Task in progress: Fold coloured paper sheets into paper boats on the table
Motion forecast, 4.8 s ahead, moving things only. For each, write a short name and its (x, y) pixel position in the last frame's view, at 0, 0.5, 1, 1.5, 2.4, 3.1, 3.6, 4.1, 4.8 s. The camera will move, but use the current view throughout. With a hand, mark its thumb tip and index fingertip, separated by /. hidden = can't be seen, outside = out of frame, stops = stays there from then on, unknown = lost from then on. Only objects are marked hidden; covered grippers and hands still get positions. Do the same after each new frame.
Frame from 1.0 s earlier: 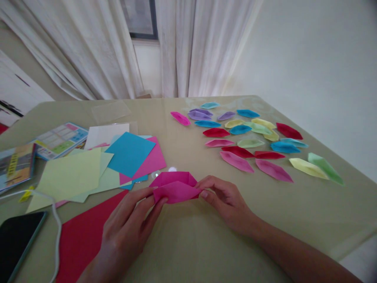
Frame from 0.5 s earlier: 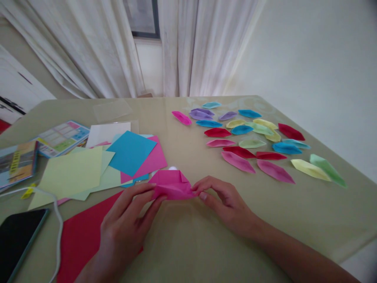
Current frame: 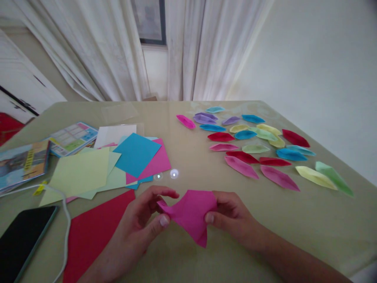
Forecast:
magenta folded paper: (192, 214) (197, 224) (189, 226) (187, 216) (193, 210) (189, 206) (191, 206) (193, 209) (196, 216)
left hand: (170, 213)/(174, 196) (185, 229)/(175, 237) (181, 230)/(185, 222) (181, 226)/(183, 211) (178, 211)/(179, 200) (176, 209)/(171, 197) (178, 215)/(175, 204) (177, 215)/(174, 207) (186, 220)/(182, 210)
right hand: (205, 218)/(201, 217) (203, 214)/(193, 194) (202, 237)/(195, 236) (205, 244)/(192, 238) (201, 218)/(204, 227) (199, 221)/(203, 230) (198, 233)/(188, 229) (197, 239)/(192, 234) (195, 245)/(194, 235)

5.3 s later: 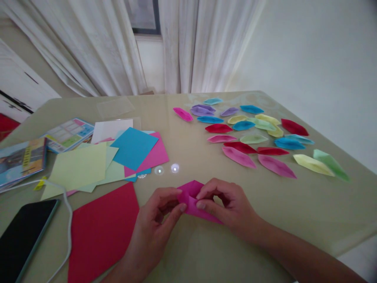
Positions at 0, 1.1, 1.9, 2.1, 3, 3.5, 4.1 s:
magenta folded paper: (193, 200) (195, 200) (194, 202) (195, 203) (192, 218) (192, 221) (196, 238)
left hand: (183, 203)/(182, 194) (186, 213)/(186, 198) (187, 214)/(184, 191) (187, 216)/(182, 189) (174, 198)/(176, 185) (182, 199)/(183, 194) (186, 216)/(182, 220)
right hand: (196, 203)/(197, 202) (213, 237)/(192, 193) (209, 240)/(191, 194) (209, 244)/(191, 194) (217, 234)/(204, 195) (201, 192)/(195, 191) (195, 206)/(193, 205)

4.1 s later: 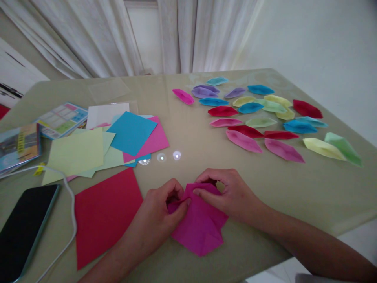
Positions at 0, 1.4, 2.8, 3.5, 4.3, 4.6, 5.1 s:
magenta folded paper: (198, 220) (207, 223) (205, 205) (213, 212) (206, 212) stops
left hand: (188, 200)/(183, 203) (191, 212)/(202, 198) (188, 195)/(189, 187) (188, 199)/(194, 184) (188, 192)/(190, 188) (187, 191)/(189, 191) (186, 190)/(189, 189)
right hand: (197, 191)/(194, 190) (194, 189)/(194, 187) (199, 185)/(202, 182) (196, 187)/(200, 183) (195, 190)/(198, 186) (193, 190)/(196, 189) (194, 185)/(194, 190)

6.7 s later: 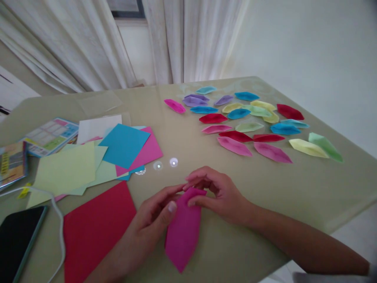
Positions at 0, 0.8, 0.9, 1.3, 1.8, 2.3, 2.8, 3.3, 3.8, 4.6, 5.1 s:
magenta folded paper: (184, 226) (183, 235) (183, 235) (178, 230) (178, 237) (179, 243) (173, 244) (171, 242) (167, 232) (171, 217) (174, 225)
left hand: (172, 198)/(183, 187) (194, 236)/(194, 194) (186, 214)/(190, 192) (176, 198)/(180, 195) (182, 206)/(182, 207) (192, 222)/(189, 206) (191, 245)/(198, 203) (189, 252)/(197, 201) (180, 215)/(178, 183) (175, 200)/(180, 197) (169, 196)/(172, 194)
right hand: (188, 205)/(187, 181) (194, 224)/(190, 225) (196, 220)/(193, 220) (198, 211)/(193, 217) (191, 224)/(181, 203) (191, 231)/(179, 216) (189, 248)/(180, 222) (186, 233)/(184, 222) (188, 207)/(186, 205) (187, 205)/(186, 199) (187, 206)/(189, 197)

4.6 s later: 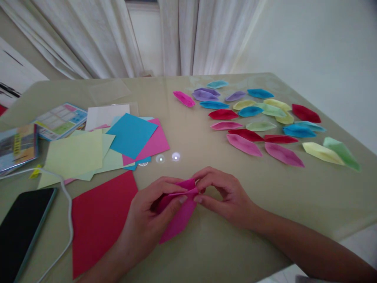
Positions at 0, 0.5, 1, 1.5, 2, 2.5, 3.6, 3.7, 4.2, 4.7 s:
magenta folded paper: (178, 211) (180, 219) (184, 206) (180, 220) (190, 218) (188, 224) (191, 219) (190, 221) (193, 207) (186, 178)
left hand: (183, 194)/(188, 191) (177, 189)/(179, 188) (178, 194)/(180, 188) (185, 201)/(190, 200) (183, 194)/(181, 188) (185, 195)/(183, 196) (184, 190)/(180, 193) (184, 190)/(179, 194) (197, 206)/(196, 196) (177, 180)/(175, 182)
right hand: (195, 200)/(193, 194) (194, 201)/(196, 192) (198, 191)/(199, 191) (197, 201)/(195, 201) (195, 198)/(194, 192) (193, 202)/(193, 201) (194, 195)/(194, 198) (193, 196)/(193, 198) (201, 187)/(201, 194) (206, 170)/(210, 177)

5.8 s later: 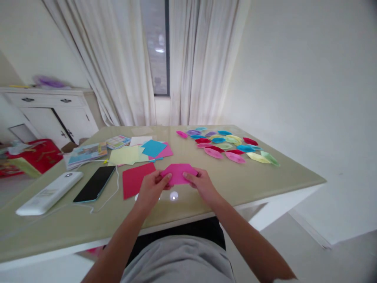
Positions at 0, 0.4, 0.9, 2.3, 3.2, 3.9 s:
magenta folded paper: (178, 174) (176, 194) (177, 195) (175, 191) (174, 191) (176, 211)
left hand: (171, 175)/(172, 177) (167, 193)/(168, 197) (165, 198)/(166, 188) (160, 194)/(160, 197) (163, 194)/(165, 193) (166, 220)/(170, 209)
right hand: (183, 175)/(187, 181) (187, 185)/(188, 197) (191, 187)/(190, 200) (193, 185)/(188, 187) (186, 191)/(185, 194) (190, 209)/(188, 212)

